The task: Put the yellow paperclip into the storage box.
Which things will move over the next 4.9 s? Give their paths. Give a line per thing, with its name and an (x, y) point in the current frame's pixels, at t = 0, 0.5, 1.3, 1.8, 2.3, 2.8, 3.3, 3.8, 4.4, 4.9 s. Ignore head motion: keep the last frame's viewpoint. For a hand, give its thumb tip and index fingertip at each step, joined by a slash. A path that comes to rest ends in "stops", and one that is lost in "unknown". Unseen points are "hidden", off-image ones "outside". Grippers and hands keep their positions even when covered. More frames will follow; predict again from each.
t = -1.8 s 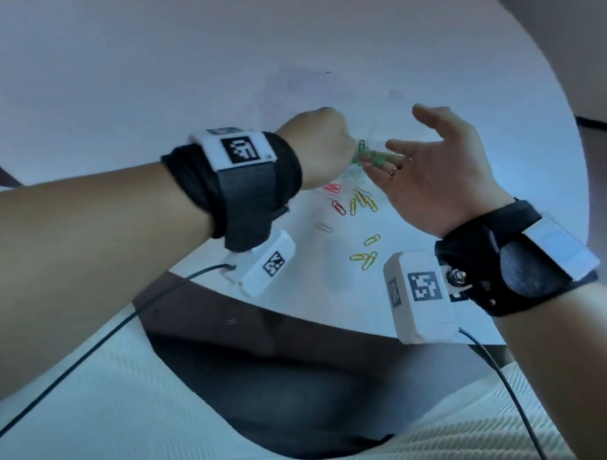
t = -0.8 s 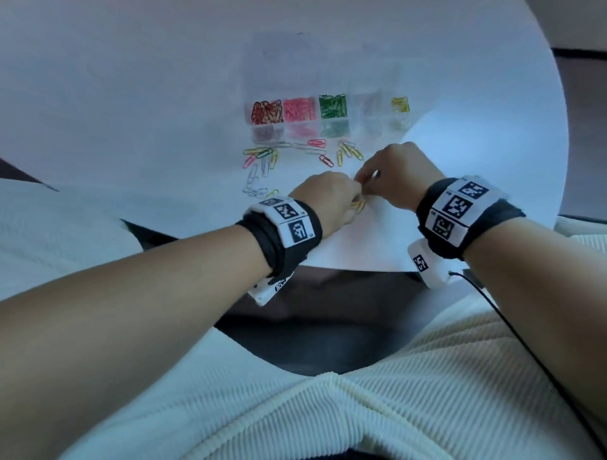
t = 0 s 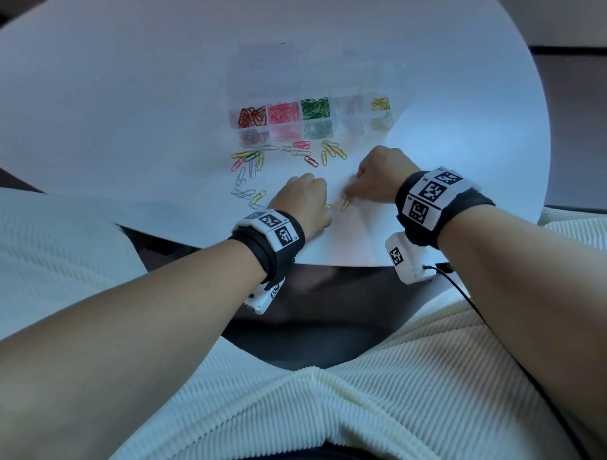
bunch of yellow paperclips: hidden hidden hidden hidden hidden hidden (438, 86) (403, 89) (381, 94) hidden
left hand: (323, 208)/(319, 202) (317, 204)/(326, 195) (330, 162)/(330, 149) (318, 178)/(321, 177) (322, 182)/(318, 176) (317, 183)/(308, 190) (380, 62)/(379, 88) (378, 55)/(379, 62) (374, 42)/(383, 48) (298, 155)/(305, 151)
right hand: (348, 188)/(363, 188) (353, 186)/(357, 187) (347, 206)/(350, 205) (366, 155)/(363, 150) (344, 164)/(347, 162) (350, 172)/(359, 179) (435, 81)/(447, 66) (437, 20)/(406, 63) (424, 51)/(406, 33) (336, 163)/(321, 153)

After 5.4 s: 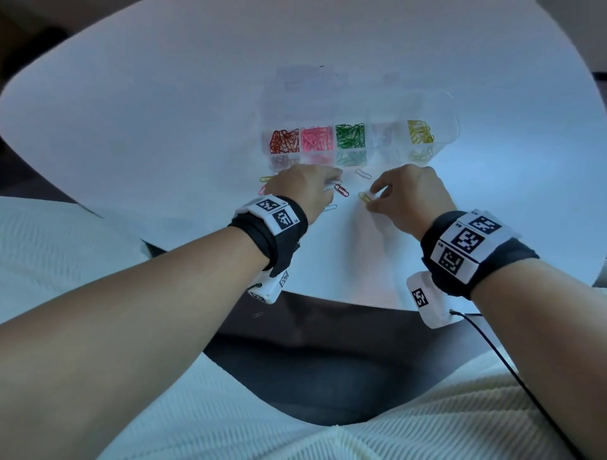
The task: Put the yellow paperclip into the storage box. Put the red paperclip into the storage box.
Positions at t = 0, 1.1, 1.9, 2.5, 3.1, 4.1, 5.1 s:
yellow paperclip: hidden (285, 224) (287, 224) (325, 229) hidden hidden hidden
bunch of yellow paperclips: hidden hidden hidden hidden hidden (407, 99) (429, 131)
bunch of yellow paperclips: hidden hidden hidden hidden hidden (476, 135) (429, 131)
left hand: (331, 184)/(343, 163) (273, 177)/(271, 173) (261, 171)/(266, 170) (287, 182)/(289, 177) (281, 192)/(271, 191) (422, 60)/(415, 82) (420, 81)/(430, 88)
right hand: (368, 202)/(370, 195) (338, 209)/(346, 224) (281, 222)/(279, 217) (320, 236)/(335, 234) (318, 241)/(336, 240) (463, 119)/(468, 117) (473, 71)/(463, 74)

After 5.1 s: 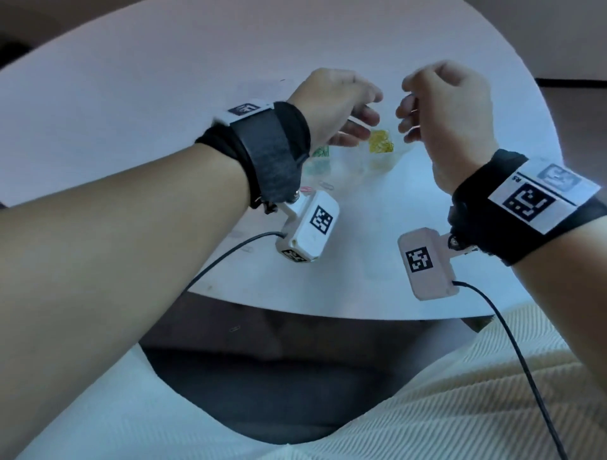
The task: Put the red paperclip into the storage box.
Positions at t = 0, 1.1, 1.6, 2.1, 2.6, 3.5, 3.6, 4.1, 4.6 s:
left hand: (367, 93)/(378, 100) (297, 189)/(299, 188) (235, 191)/(249, 191) (225, 179)/(228, 191) (252, 250)/(259, 235) (249, 239)/(246, 237) (247, 243)/(243, 241) (251, 184)/(240, 187) (361, 104)/(366, 118)
right hand: (415, 83)/(406, 86) (335, 204)/(346, 209) (332, 216)/(324, 219) (312, 203)/(302, 207) (351, 176)/(325, 185) (322, 186)/(335, 187) (323, 186)/(334, 191) (348, 166)/(363, 160) (407, 160)/(411, 158)

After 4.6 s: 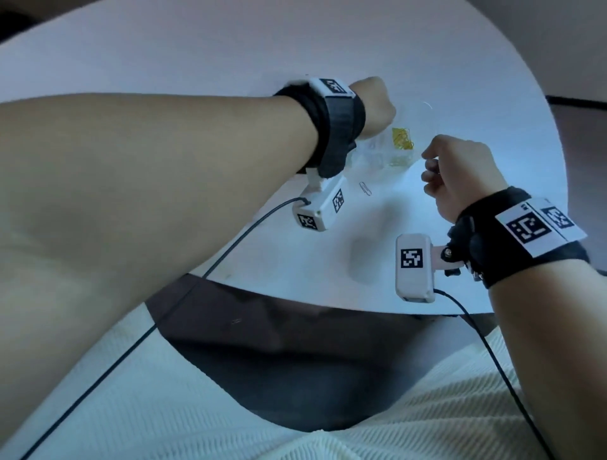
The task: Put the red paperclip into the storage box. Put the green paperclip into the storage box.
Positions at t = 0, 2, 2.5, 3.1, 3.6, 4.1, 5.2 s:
left hand: (385, 104)/(389, 117) (242, 195)/(248, 197) unknown
right hand: (426, 160)/(430, 158) (286, 223)/(279, 212) unknown

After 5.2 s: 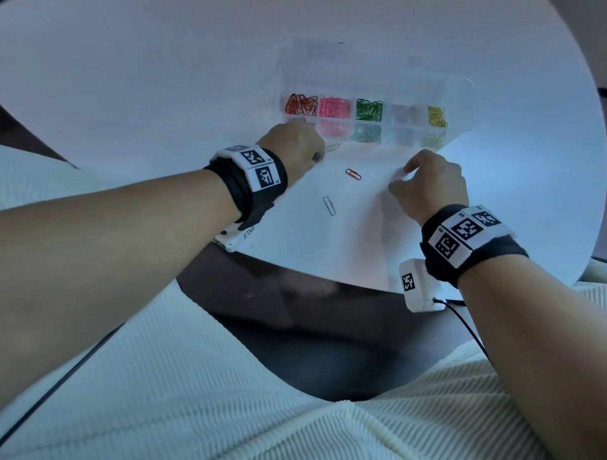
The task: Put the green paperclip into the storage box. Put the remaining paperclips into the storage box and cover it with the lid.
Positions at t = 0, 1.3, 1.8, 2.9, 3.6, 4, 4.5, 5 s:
bunch of white paperclips: hidden hidden hidden hidden (349, 90) (383, 75) (407, 103) hidden
bunch of white paperclips: hidden hidden (384, 159) hidden (447, 104) hidden hidden hidden
left hand: (312, 155)/(320, 156) (296, 167)/(288, 161) (274, 106)/(268, 88) (274, 172)/(274, 170) (371, 64)/(353, 80) (396, 44)/(408, 52) (431, 21)/(416, 61) (266, 103)/(275, 100)
right hand: (398, 180)/(404, 171) (334, 207)/(349, 206) (369, 153)/(385, 150) (359, 156)/(368, 170) (450, 90)/(453, 77) (458, 23)/(418, 91) (516, 27)/(482, 39) (353, 160)/(353, 148)

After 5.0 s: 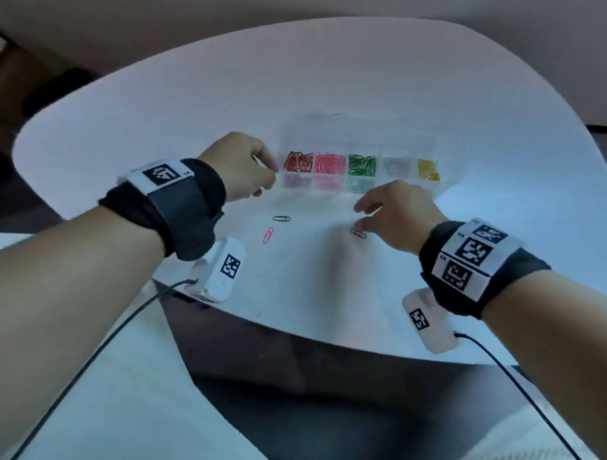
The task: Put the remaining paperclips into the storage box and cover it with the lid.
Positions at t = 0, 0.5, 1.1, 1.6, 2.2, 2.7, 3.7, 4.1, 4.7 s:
clear plastic storage box: (365, 163) (365, 163) (365, 163) (365, 163) (365, 163) (365, 163) (359, 249) (359, 260) (360, 253)
red paperclip: (358, 232) (365, 232) (357, 210) (319, 145) hidden hidden hidden hidden hidden
pink paperclip: (268, 234) hidden hidden (272, 150) hidden hidden hidden hidden hidden
left hand: (270, 177)/(278, 173) (275, 231)/(272, 224) (279, 236)/(284, 233) (278, 166)/(286, 156) (327, 143)/(340, 133) (275, 160)/(275, 130) (270, 240)/(266, 215) (265, 228)/(273, 230) (271, 206)/(269, 209)
right hand: (356, 221)/(356, 208) (367, 234)/(374, 237) (359, 221)/(350, 207) (321, 139)/(328, 141) (327, 232)/(308, 224) (315, 242)/(307, 243) (455, 207)/(463, 191) (464, 241)/(453, 241) (518, 205)/(473, 218)

